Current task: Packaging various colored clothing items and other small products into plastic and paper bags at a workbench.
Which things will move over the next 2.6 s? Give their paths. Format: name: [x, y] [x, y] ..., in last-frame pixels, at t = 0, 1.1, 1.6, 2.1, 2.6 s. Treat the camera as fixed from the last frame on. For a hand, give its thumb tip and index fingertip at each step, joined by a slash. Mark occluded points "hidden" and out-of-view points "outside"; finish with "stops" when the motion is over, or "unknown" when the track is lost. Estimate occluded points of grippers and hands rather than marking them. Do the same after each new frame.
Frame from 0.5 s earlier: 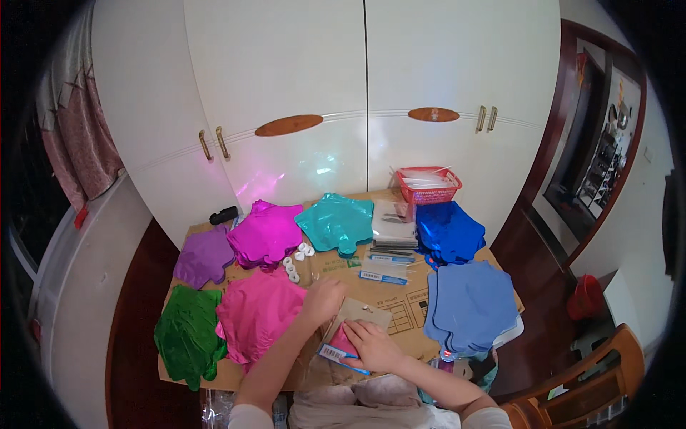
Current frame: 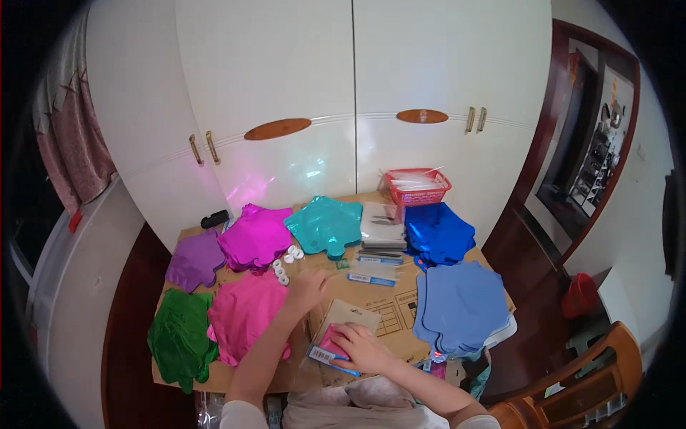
left hand: [325, 282]/[326, 276] [291, 402]/[296, 385] [315, 367]/[310, 368] [313, 370]/[313, 363] [346, 384]/[345, 378]

